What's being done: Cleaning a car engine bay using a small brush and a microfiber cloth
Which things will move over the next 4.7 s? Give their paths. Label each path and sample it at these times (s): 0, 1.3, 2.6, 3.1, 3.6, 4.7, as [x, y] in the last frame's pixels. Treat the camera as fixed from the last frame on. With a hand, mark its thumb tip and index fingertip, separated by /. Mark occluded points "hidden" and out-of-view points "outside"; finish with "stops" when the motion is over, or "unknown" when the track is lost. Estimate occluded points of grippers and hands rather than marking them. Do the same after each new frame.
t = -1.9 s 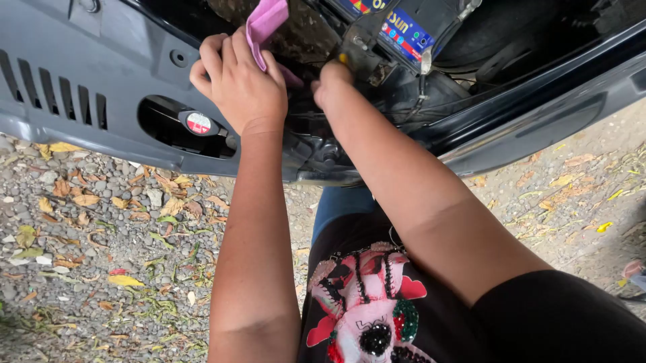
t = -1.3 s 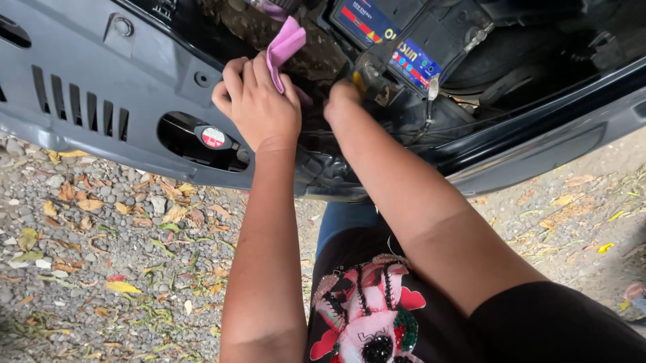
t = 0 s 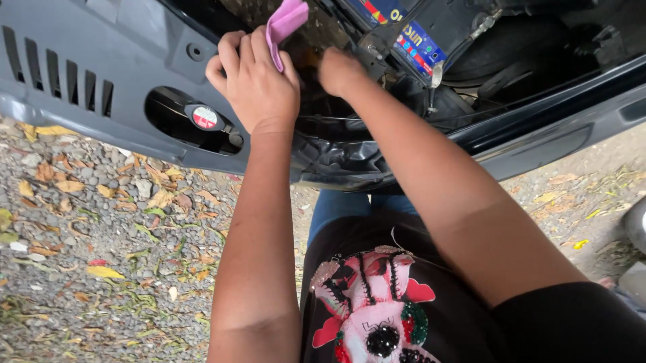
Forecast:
pink microfiber cloth: [286, 25] [285, 27] [276, 34] [284, 26] [287, 50] [290, 24]
left hand: [277, 56]/[269, 40] [278, 48]/[266, 30] [276, 39]/[264, 23] [283, 38]/[267, 17] [284, 42]/[277, 49] [283, 44]/[274, 35]
right hand: [326, 72]/[327, 70] [340, 99]/[328, 68] [324, 69]/[322, 55] [332, 74]/[333, 65] [350, 75]/[355, 71] [462, 155]/[448, 129]

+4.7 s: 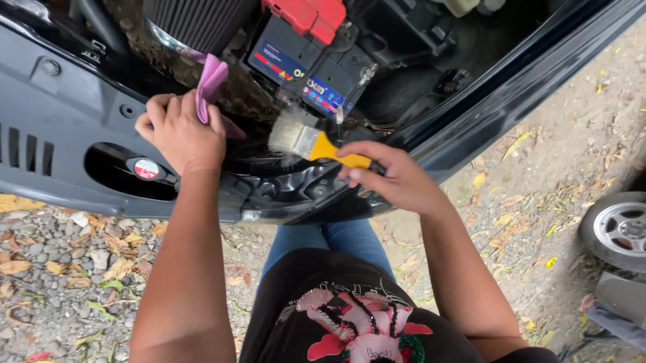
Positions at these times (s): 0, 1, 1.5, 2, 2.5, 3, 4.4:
yellow-handled paintbrush: [319, 145] [337, 98] [292, 100] [312, 100] [382, 59] [359, 63] [299, 162]
right hand: [353, 173]/[339, 154] [342, 109]/[336, 113] [322, 94]/[302, 105] [339, 99]/[319, 109] [381, 66]/[371, 71] [371, 77]/[356, 77] [307, 172]/[300, 172]

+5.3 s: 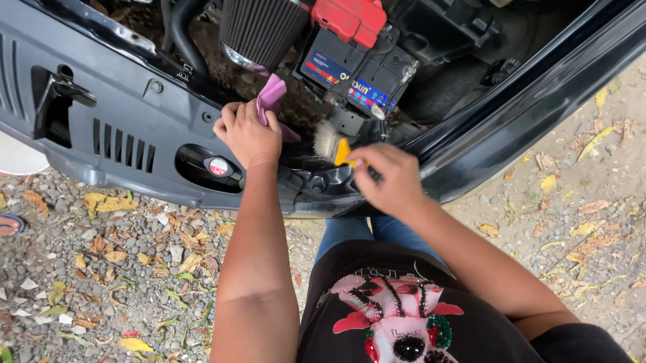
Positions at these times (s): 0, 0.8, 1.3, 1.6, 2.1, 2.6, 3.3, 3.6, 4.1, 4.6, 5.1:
yellow-handled paintbrush: [342, 152] [337, 88] [307, 93] [334, 83] [383, 34] [392, 55] [415, 80] [380, 93] [364, 92] stops
pink microfiber cloth: [272, 99] [265, 95] [264, 92] [265, 93] [261, 93] [263, 95] [263, 97] [321, 105] [316, 96] [312, 97] [311, 102]
left hand: [267, 113]/[259, 106] [262, 111]/[255, 101] [261, 111]/[255, 101] [262, 110]/[255, 100] [258, 110]/[257, 104] [257, 110]/[258, 104] [256, 111]/[254, 99] [356, 113]/[375, 79] [373, 102]/[372, 91] [372, 101]/[370, 90] [362, 109]/[363, 96]
right hand: [357, 160]/[347, 160] [344, 127]/[337, 103] [321, 122]/[309, 100] [330, 118]/[329, 95] [407, 31]/[386, 31] [400, 62]/[391, 56] [415, 94]/[410, 85] [373, 113]/[389, 100] [464, 262]/[452, 220] unknown

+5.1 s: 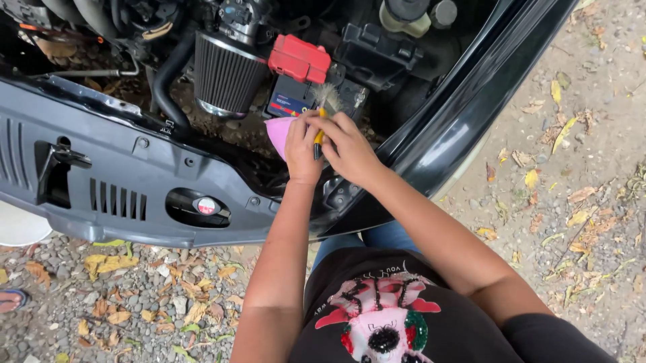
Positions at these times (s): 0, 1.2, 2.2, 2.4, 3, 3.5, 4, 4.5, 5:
yellow-handled paintbrush: [321, 121] [346, 92] [277, 154] [303, 98] [295, 123] [366, 93] [255, 145] [259, 91] [274, 67]
pink microfiber cloth: [280, 134] [245, 161] [241, 154] [243, 157] [245, 157] [246, 156] [234, 153] [238, 156] [239, 159]
left hand: [326, 133]/[324, 122] [219, 155]/[211, 145] [220, 157]/[214, 146] [220, 158]/[213, 146] [220, 157]/[213, 146] [219, 158]/[214, 146] [221, 158]/[213, 145] [221, 158]/[213, 145] [225, 155]/[212, 142]
right hand: [323, 141]/[308, 120] [346, 118]/[342, 108] [296, 157]/[285, 145] [301, 138]/[297, 122] [308, 143]/[302, 129] [372, 91]/[369, 86] [265, 162]/[262, 147] [271, 122]/[267, 105] [288, 92]/[280, 72]

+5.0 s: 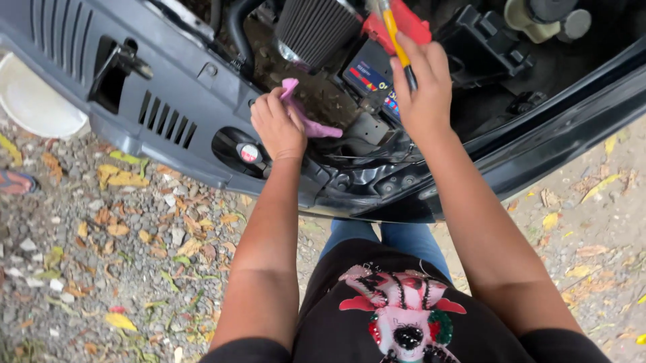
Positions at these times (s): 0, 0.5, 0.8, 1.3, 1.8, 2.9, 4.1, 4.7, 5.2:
yellow-handled paintbrush: [392, 28] [389, 66] [388, 90] [381, 92] [290, 81] hidden hidden [267, 27] [275, 51]
pink microfiber cloth: [303, 115] [303, 115] [305, 120] [305, 116] [280, 115] [229, 51] [227, 58] [228, 57] [225, 62]
left hand: [290, 106]/[281, 89] [286, 107]/[281, 90] [285, 107]/[280, 92] [285, 104]/[279, 92] [244, 103]/[247, 91] [195, 68]/[190, 59] [194, 66]/[191, 58] stops

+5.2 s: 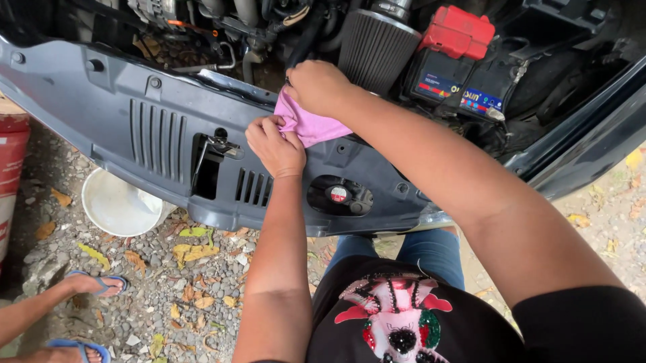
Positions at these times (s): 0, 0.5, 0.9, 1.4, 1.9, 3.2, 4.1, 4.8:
yellow-handled paintbrush: [349, 94] [368, 113] [384, 129] [410, 102] [444, 64] [405, 118] [436, 67] [407, 91]
pink microfiber cloth: [309, 121] [313, 112] [311, 113] [315, 117] [352, 145] [357, 146] stops
left hand: [284, 130]/[279, 128] [284, 129]/[280, 128] [285, 129]/[279, 129] [303, 138]/[288, 141] [352, 159]/[320, 159] [353, 163]/[318, 119] stops

